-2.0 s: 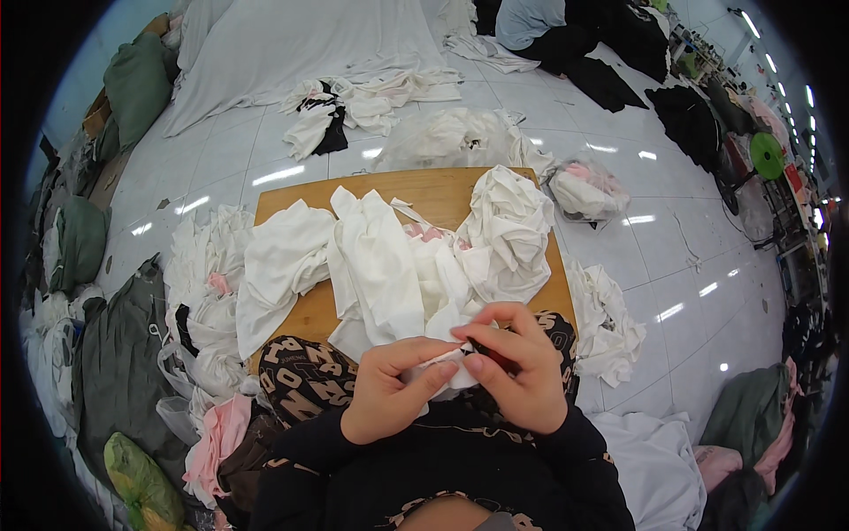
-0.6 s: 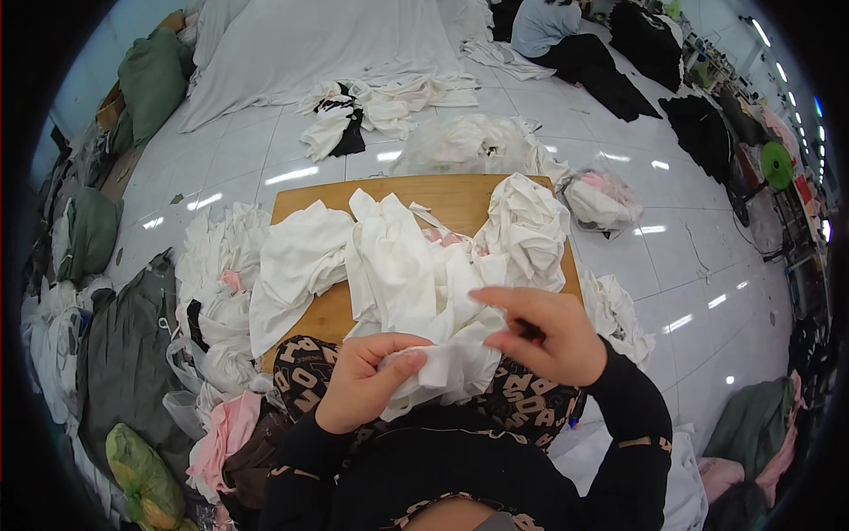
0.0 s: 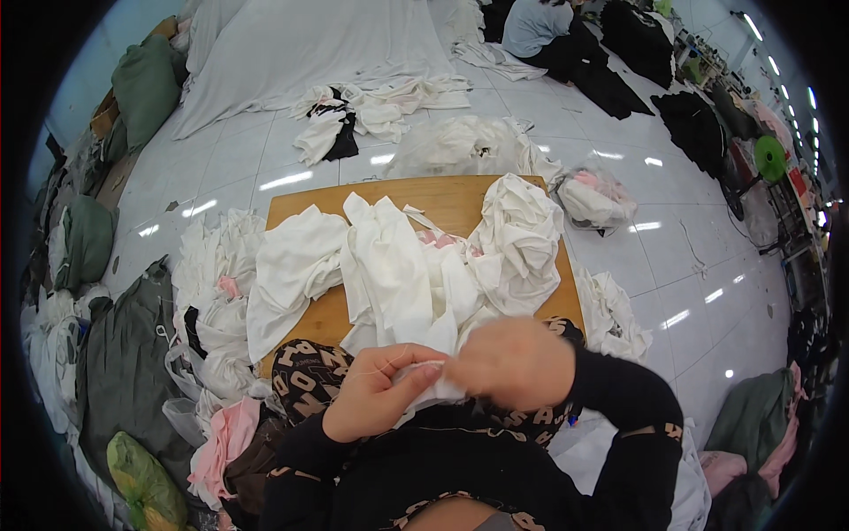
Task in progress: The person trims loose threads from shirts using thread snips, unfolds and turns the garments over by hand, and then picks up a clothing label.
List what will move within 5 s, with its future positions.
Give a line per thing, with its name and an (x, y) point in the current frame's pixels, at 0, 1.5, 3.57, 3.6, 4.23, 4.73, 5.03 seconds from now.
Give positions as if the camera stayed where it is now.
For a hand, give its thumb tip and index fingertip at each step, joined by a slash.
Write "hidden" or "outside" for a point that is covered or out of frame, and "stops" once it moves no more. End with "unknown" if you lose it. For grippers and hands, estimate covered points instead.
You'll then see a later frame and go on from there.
white shirt with black script print: (431, 352) (451, 356) (490, 361) (481, 367) (462, 360) stops
red thread snips: hidden (529, 325) (473, 316) (470, 320) (508, 310) (485, 303) (505, 309)
left hand: (433, 369)/(444, 363) (439, 338)/(423, 326) (410, 257)/(407, 307) (383, 252)/(384, 305) (435, 198)/(436, 245) (494, 233)/(486, 279) (478, 203)/(479, 239)
right hand: (475, 366)/(465, 351) (499, 343)/(500, 324) (463, 315)/(465, 324) (451, 319)/(454, 328) (507, 316)/(499, 298) (462, 325)/(476, 297) (490, 326)/(504, 302)

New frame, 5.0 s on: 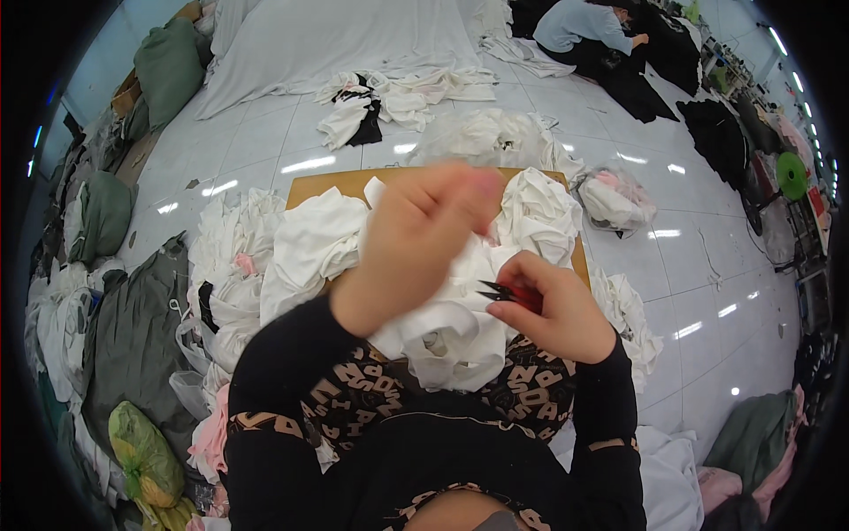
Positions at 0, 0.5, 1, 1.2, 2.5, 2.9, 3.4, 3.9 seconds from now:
white shirt with black script print: (448, 332) (448, 332) (443, 348) (444, 347) (440, 391) (446, 428) (463, 421) (453, 408)
red thread snips: (513, 295) (438, 317) (534, 320) (592, 265) (561, 293) (556, 335) (542, 340) (529, 392)
left hand: (487, 181)/(488, 219) (381, 313)/(366, 301) (441, 296)/(456, 258) (391, 284)/(402, 209) (393, 294)/(394, 283) (429, 371)/(445, 362) (457, 379)/(457, 347) (452, 393)/(487, 358)
right hand: (497, 311)/(513, 288) (442, 324)/(446, 308) (491, 334)/(516, 269) (565, 268)/(562, 248) (512, 302)/(516, 289) (507, 366)/(514, 356) (496, 363)/(497, 353) (524, 413)/(524, 386)

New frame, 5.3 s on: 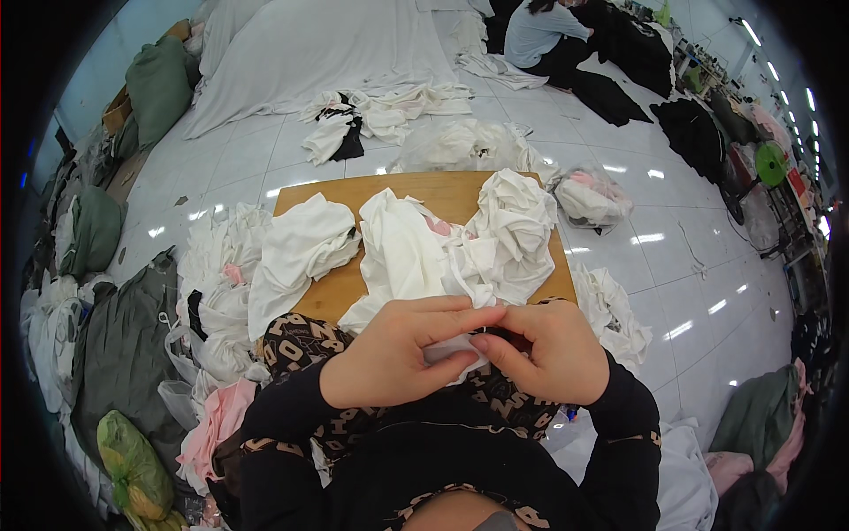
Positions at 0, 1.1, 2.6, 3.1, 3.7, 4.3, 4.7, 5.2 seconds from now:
white shirt with black script print: (448, 348) (462, 334) (455, 302) (458, 325) (473, 346) (439, 324) (443, 323) (443, 331)
red thread snips: (501, 335) (512, 344) (533, 270) (544, 252) (556, 292) (528, 309) (533, 303) (517, 322)
left hand: (469, 360)/(506, 308) (478, 367)/(517, 314) (460, 223)/(472, 199) (477, 257)/(487, 247) (500, 310)/(496, 278) (386, 231)/(395, 237) (388, 221)/(394, 229) (443, 277)/(446, 272)
right hand: (485, 345)/(496, 341) (494, 351)/(518, 346) (491, 264)/(490, 269) (510, 279)/(499, 241) (520, 284)/(505, 289) (498, 309)/(487, 321) (506, 297)/(491, 313) (475, 328)/(470, 320)

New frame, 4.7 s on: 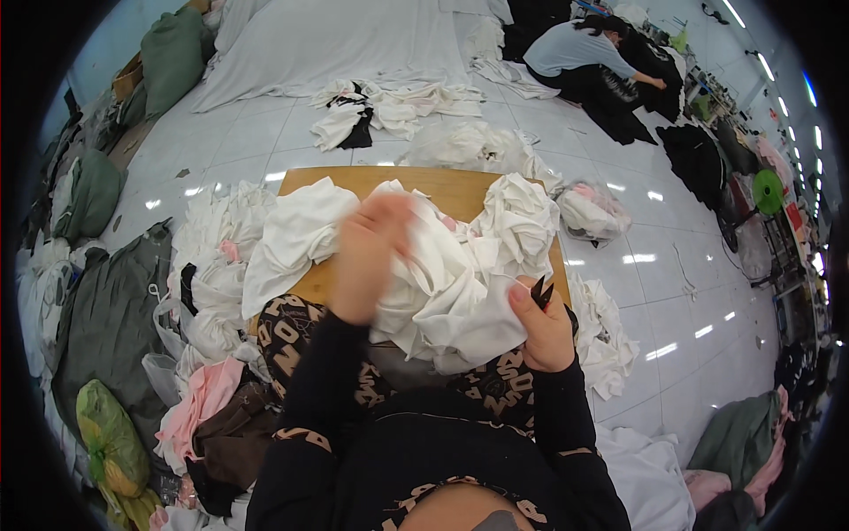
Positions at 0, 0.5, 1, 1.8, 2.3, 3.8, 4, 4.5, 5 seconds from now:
white shirt with black script print: (454, 308) (452, 317) (459, 315) (452, 309) (492, 318) (501, 223) (448, 325) (491, 320) (458, 316)
red thread snips: (541, 295) (524, 313) (536, 311) (541, 301) (592, 283) (752, 143) (712, 167) (564, 245) (511, 311)
left hand: (410, 204)/(415, 213) (457, 263)/(460, 259) (437, 224)/(447, 228) (382, 213)/(391, 214) (483, 295)/(489, 301) (329, 133)/(328, 155) (429, 229)/(464, 223) (446, 320)/(496, 287) (448, 301)/(461, 253)
right hand: (517, 287)/(501, 302) (485, 315)/(478, 308) (499, 307)/(491, 303) (506, 293)/(494, 298) (560, 272)/(540, 263) (738, 127)/(751, 115) (532, 260)/(556, 166) (529, 258)/(526, 228) (466, 304)/(491, 274)

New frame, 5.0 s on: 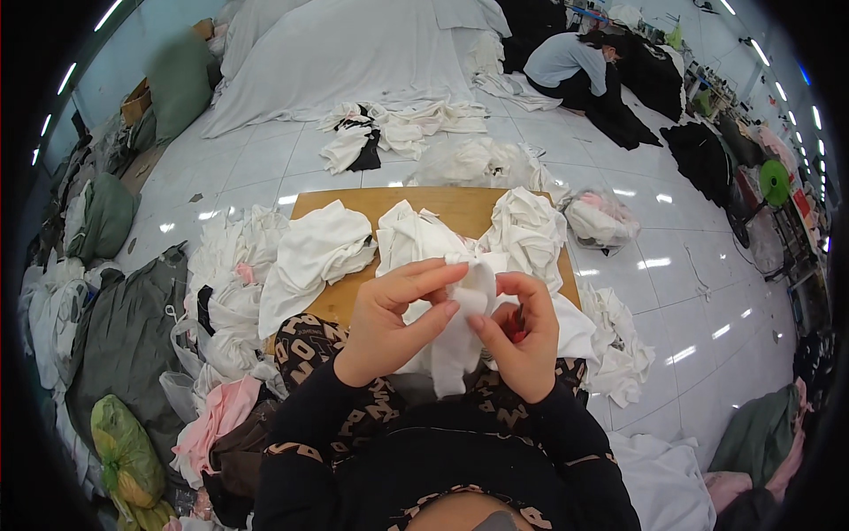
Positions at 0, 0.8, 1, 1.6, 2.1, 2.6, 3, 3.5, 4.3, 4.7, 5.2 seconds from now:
white shirt with black script print: (464, 329) (477, 310) (484, 313) (510, 306) (519, 307) (519, 305) (514, 310) (481, 304) (478, 309) (437, 304) (474, 309)
red thread snips: (516, 323) (464, 373) (490, 344) (495, 336) (493, 334) (499, 337) (517, 340) (659, 253) (615, 319) (583, 306) (581, 313)
left hand: (453, 315)/(464, 269) (453, 323)/(465, 274) (454, 333)/(469, 290) (478, 345)/(502, 309) (480, 343)/(501, 306) (481, 347)/(505, 310) (485, 354)/(507, 293) (361, 216)/(380, 199) (332, 224)/(337, 223) (539, 331)/(520, 274) (410, 221)/(387, 189)
right hand: (472, 317)/(496, 288) (461, 362)/(460, 335) (489, 353)/(486, 339) (496, 343)/(501, 342) (501, 340)/(501, 344) (503, 343)/(495, 354) (513, 347)/(518, 349) (624, 256)/(626, 245) (599, 296)/(612, 281) (558, 294)/(569, 280) (545, 307)/(544, 308)

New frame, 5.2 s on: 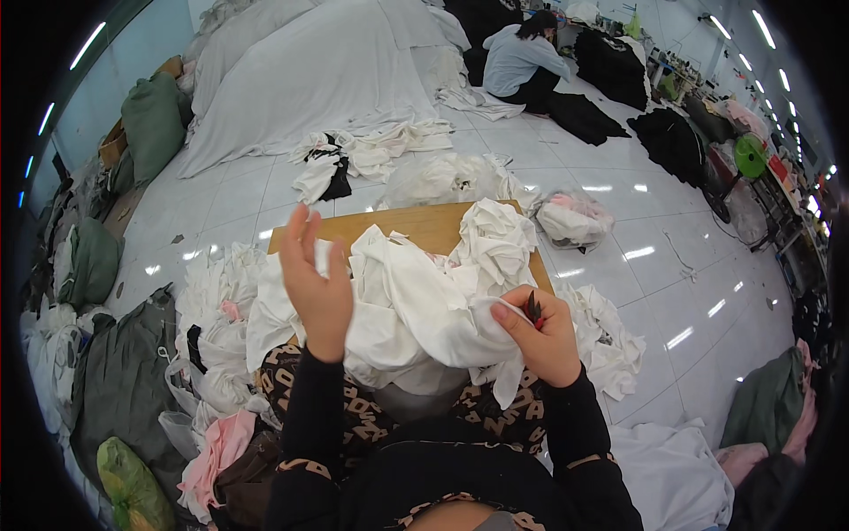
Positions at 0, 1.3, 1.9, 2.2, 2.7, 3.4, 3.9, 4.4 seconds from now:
white shirt with black script print: (427, 321) (526, 151) (457, 153) (428, 208) (397, 168) (255, 269) (387, 235) (351, 133)
red thread snips: (533, 312) hidden (784, 96) (749, 130) (693, 58) (490, 243) (537, 21) (571, 104)
left hand: (356, 246)/(332, 218) outside (186, 28)/(197, 27) (223, 118)/(224, 105) (215, 124)/(211, 39) unknown

